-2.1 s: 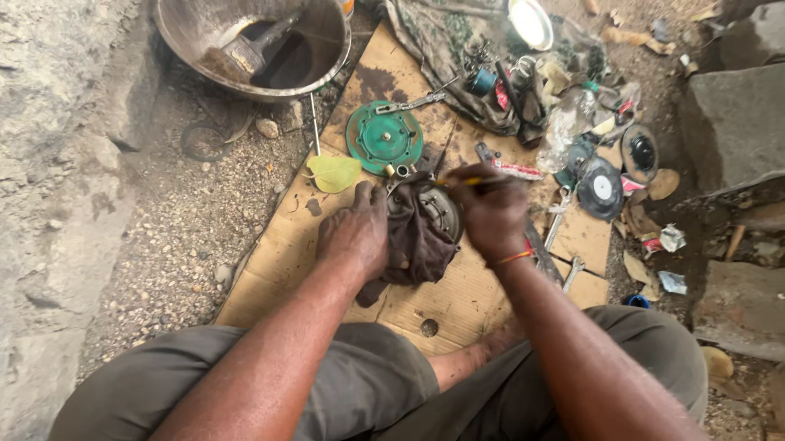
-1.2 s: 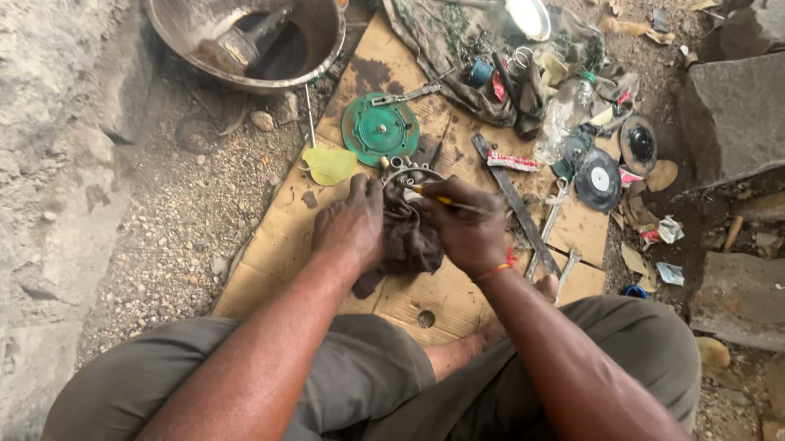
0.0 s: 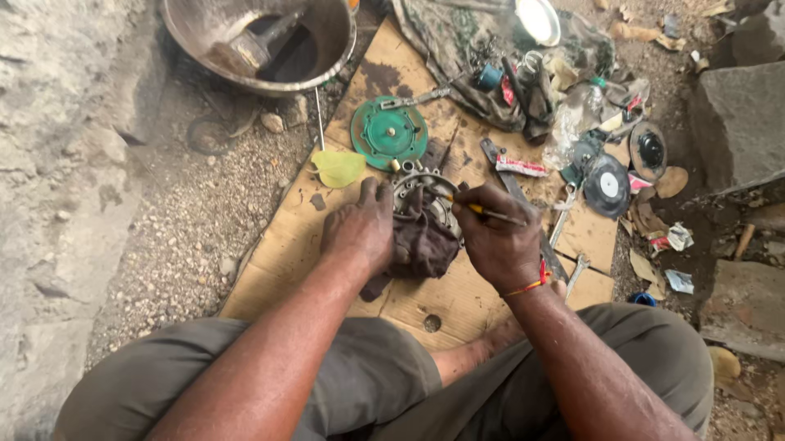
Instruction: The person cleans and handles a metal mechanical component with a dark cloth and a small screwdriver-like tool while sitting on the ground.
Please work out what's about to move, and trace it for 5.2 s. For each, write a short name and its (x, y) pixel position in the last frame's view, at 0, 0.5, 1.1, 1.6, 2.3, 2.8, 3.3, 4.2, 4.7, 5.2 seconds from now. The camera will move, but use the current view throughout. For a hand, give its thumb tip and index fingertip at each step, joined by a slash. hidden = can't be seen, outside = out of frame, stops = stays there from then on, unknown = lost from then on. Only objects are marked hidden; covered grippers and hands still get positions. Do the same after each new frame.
dark brown cloth: (420, 244) (416, 241) (415, 231) (406, 235) (404, 241) (418, 234) (417, 238) (431, 246) (410, 253) (408, 260)
yellow-handled screwdriver: (476, 209) (455, 218) (456, 220) (453, 241) (435, 239) (473, 166) (466, 214) (559, 175) (528, 174) (533, 188)
left hand: (367, 238)/(381, 180) (368, 236)/(382, 183) (381, 230)/(387, 181) (369, 237)/(380, 183) (365, 238)/(379, 180) (396, 257)/(385, 187) (374, 245)/(381, 183) (407, 242)/(411, 194) (389, 226)/(374, 216) (394, 232)/(375, 224)
right hand: (457, 203)/(458, 199) (437, 215)/(436, 204) (437, 216)/(431, 209) (433, 228)/(425, 219) (427, 229)/(410, 217) (441, 185)/(436, 181) (440, 213)/(433, 201) (492, 190)/(491, 182) (474, 183)/(474, 179) (484, 180)/(487, 175)

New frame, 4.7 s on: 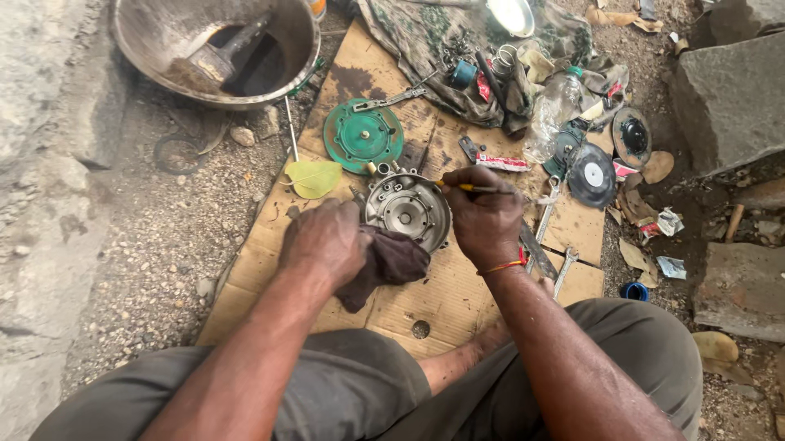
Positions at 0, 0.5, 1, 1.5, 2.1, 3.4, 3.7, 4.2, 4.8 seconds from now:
round metal housing: (407, 213) (407, 213) (407, 213) (407, 213) (407, 213) (396, 219) (389, 204) (383, 195) (395, 197)
dark brown cloth: (388, 261) (388, 267) (381, 280) (400, 302) (434, 262) (452, 244) (444, 224) (446, 221) (439, 223)
yellow-handled screwdriver: (467, 187) (485, 191) (460, 219) (506, 232) (478, 245) stops
left hand: (364, 235)/(349, 226) (371, 240)/(352, 233) (373, 258)/(362, 241) (394, 327)/(382, 319) (400, 292)/(395, 286) (360, 244)/(343, 178) (358, 242)/(349, 221) (348, 235)/(350, 208) (348, 233)/(347, 217)
right hand: (447, 185)/(447, 181) (457, 181)/(460, 176) (444, 210)/(445, 209) (499, 208)/(510, 214) (466, 221)/(474, 216) (445, 191)/(451, 177) (370, 244)/(380, 205) (351, 205)/(375, 170) (337, 270)/(358, 208)

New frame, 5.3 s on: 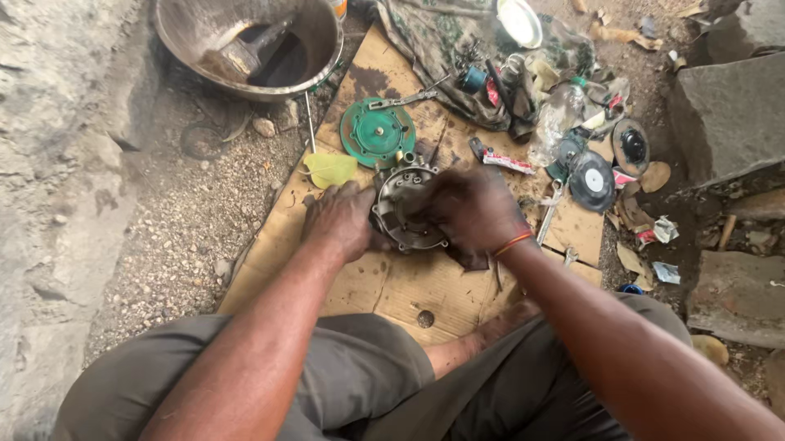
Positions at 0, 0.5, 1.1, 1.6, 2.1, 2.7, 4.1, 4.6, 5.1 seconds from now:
round metal housing: (406, 207) (419, 196) (414, 201) (416, 201) (411, 211) (417, 203) (415, 211) (402, 205) (400, 211)
dark brown cloth: (451, 233) (459, 225) (444, 217) (459, 219) (460, 242) (425, 212) (465, 226) (414, 184) (404, 185)
left hand: (364, 225)/(370, 197) (360, 228)/(370, 197) (382, 238)/(374, 193) (371, 208)/(367, 176) (374, 195)/(357, 197) (376, 198)/(351, 168) (397, 217)/(371, 149) (400, 263)/(377, 161) (401, 255)/(379, 165)
right hand: (441, 200)/(434, 193) (385, 252)/(388, 208) (430, 252)/(411, 226) (432, 247)/(407, 233) (451, 194)/(444, 180) (378, 264)/(396, 196) (461, 181)/(454, 164) (410, 202)/(407, 190) (411, 204)/(404, 192)

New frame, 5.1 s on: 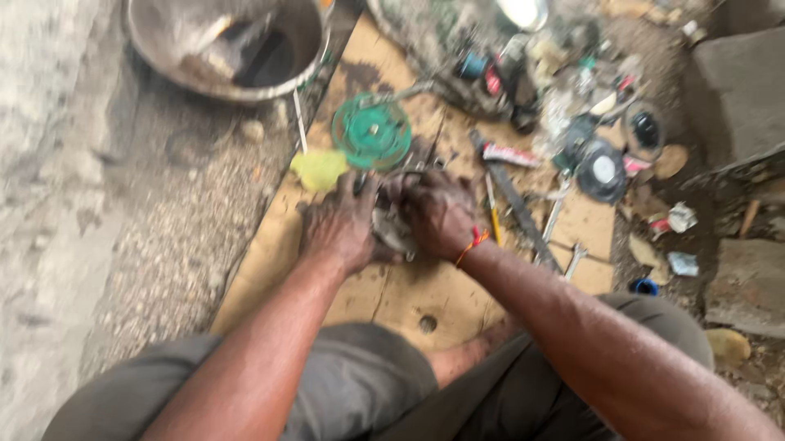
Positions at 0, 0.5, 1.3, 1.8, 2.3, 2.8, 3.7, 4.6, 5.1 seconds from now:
round metal housing: (394, 217) (414, 212) (410, 207) (418, 206) (409, 205) (420, 199) (420, 199) (420, 199) (414, 201)
dark brown cloth: (399, 187) (479, 225) (486, 180) (460, 178) (429, 206) (441, 244) (379, 258) (393, 271) (388, 283)
yellow-handled screwdriver: (494, 223) (494, 223) (494, 223) (494, 223) (494, 223) (494, 223) (496, 226) (478, 159) (464, 156)
left hand: (398, 260)/(372, 168) (397, 250)/(358, 199) (407, 259)/(369, 190) (413, 258)/(368, 197) (408, 256)/(367, 196) (447, 235)/(439, 212) (372, 196)/(364, 206) (406, 215)/(400, 222) (397, 235)/(368, 200)
right hand: (407, 207)/(399, 195) (489, 149)/(489, 150) (427, 188)/(418, 171) (459, 150)/(451, 150) (426, 191)/(431, 181) (459, 188)/(444, 190) (495, 225)/(512, 218) (460, 173)/(463, 171) (443, 168)/(448, 162)

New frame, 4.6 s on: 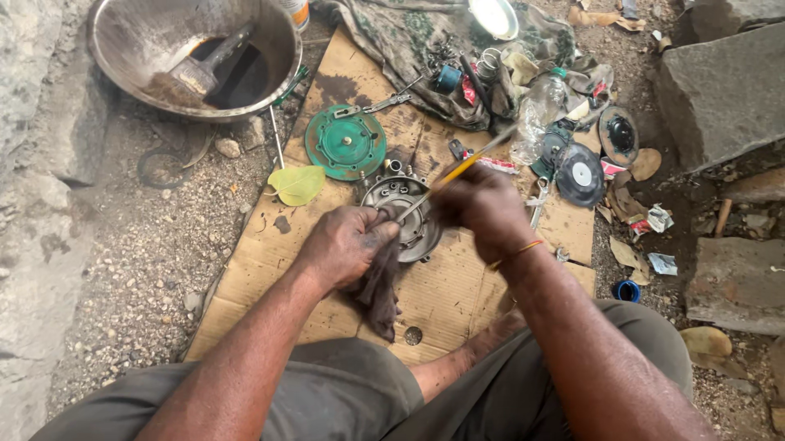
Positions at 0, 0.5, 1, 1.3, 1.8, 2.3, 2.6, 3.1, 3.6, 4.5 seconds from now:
dark brown cloth: (378, 284) (370, 296) (368, 301) (370, 299) (365, 300) (371, 301) (370, 303) (373, 302) (369, 304) (363, 292)
left hand: (388, 228)/(383, 235) (381, 248)/(351, 213) (382, 252)/(353, 218) (346, 234)/(349, 215) (384, 258)/(349, 221) (349, 238)/(347, 219) (347, 243)/(349, 224) (384, 250)/(354, 219) (393, 255)/(357, 225) (362, 256)/(340, 213)
right hand: (442, 183)/(445, 181) (425, 178)/(430, 173) (429, 171)/(431, 169) (433, 172)/(434, 170) (430, 172)/(430, 169) (424, 179)/(430, 173) (442, 185)/(445, 180) (428, 177)/(432, 170) (456, 169)/(456, 170) (427, 177)/(428, 171)

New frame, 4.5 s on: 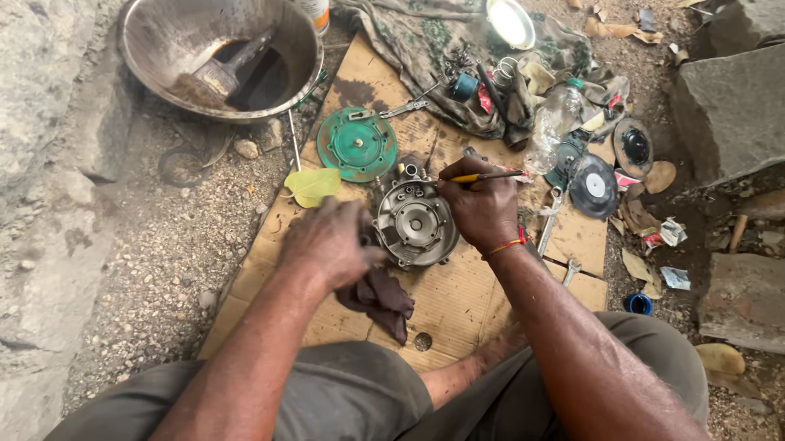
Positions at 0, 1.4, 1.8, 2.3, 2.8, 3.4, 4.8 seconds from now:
round metal housing: (415, 223) (415, 223) (417, 224) (422, 200) (419, 214) (428, 220) (422, 208)
yellow-handled screwdriver: (467, 179) (486, 169) (486, 182) (508, 150) (469, 188) (498, 147) (481, 178)
left hand: (378, 263)/(356, 219) (339, 238)/(343, 234) (386, 238)/(356, 222) (378, 225)/(371, 213) (358, 222)/(362, 216) (400, 259)/(377, 220) (399, 246)/(372, 233)
right hand: (444, 185)/(445, 179) (454, 180)/(453, 181) (474, 180)/(488, 189) (466, 189)/(476, 175) (462, 200)/(468, 189) (481, 152)/(483, 156) (454, 177)/(450, 177)

